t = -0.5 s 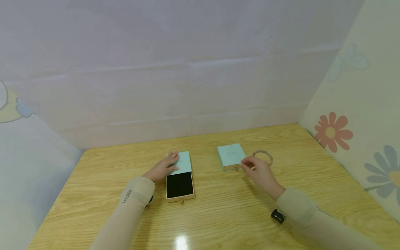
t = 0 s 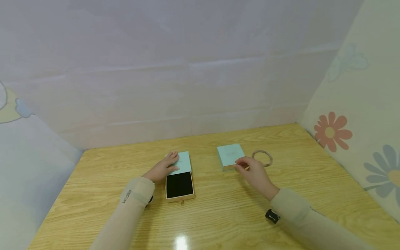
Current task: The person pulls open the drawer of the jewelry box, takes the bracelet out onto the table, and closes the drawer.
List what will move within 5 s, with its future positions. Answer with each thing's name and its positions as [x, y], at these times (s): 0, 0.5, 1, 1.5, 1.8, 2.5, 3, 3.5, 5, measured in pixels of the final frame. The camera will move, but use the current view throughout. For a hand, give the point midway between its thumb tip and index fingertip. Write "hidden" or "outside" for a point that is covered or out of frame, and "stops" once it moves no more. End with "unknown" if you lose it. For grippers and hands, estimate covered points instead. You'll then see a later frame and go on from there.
right hand: [240, 166] [235, 168] [228, 171] [225, 173] [221, 175] [213, 181] [207, 185] [201, 190] [186, 211]

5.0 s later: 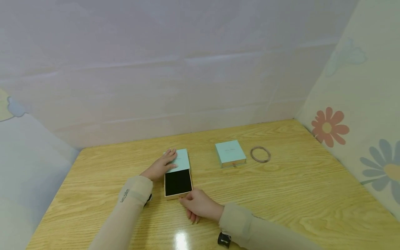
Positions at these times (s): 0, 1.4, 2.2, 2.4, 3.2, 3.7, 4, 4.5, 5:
right hand: [185, 209] [179, 207] [178, 205] [179, 205] [179, 200] [179, 199] [178, 199] [178, 197] [178, 195]

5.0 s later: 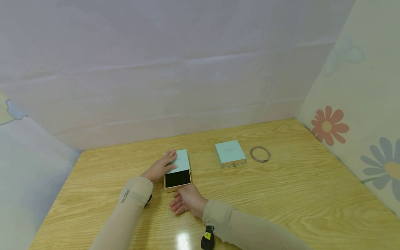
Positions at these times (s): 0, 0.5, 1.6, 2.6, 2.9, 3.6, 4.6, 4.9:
right hand: [178, 196] [179, 194] [179, 189] [179, 185] [179, 184] [179, 182] stops

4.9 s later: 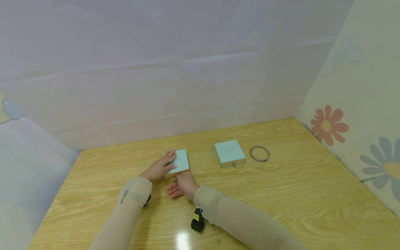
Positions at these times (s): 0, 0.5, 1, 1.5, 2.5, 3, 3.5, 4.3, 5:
left hand: [180, 160] [180, 159] [179, 160] [180, 161] [197, 159] [205, 159] [212, 160] [221, 160] [227, 158]
right hand: [177, 180] [177, 179] [178, 179] [192, 177] [221, 170] [228, 169] [231, 168] [235, 168] [236, 167]

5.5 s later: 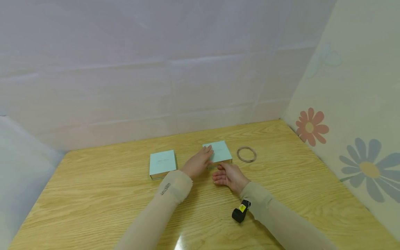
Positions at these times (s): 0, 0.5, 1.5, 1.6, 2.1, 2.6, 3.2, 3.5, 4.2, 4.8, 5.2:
right hand: [223, 166] [223, 166] [222, 166] [222, 166] [222, 168] [222, 169] [223, 171] [224, 172] [223, 174] [224, 177] [225, 179]

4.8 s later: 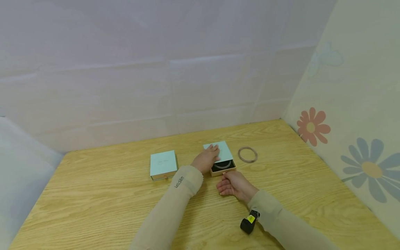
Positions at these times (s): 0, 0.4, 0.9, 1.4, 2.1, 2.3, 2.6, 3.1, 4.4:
right hand: [225, 177] [226, 179] [227, 181] [228, 183] [228, 184] [228, 185] [228, 186] [229, 187] [230, 189]

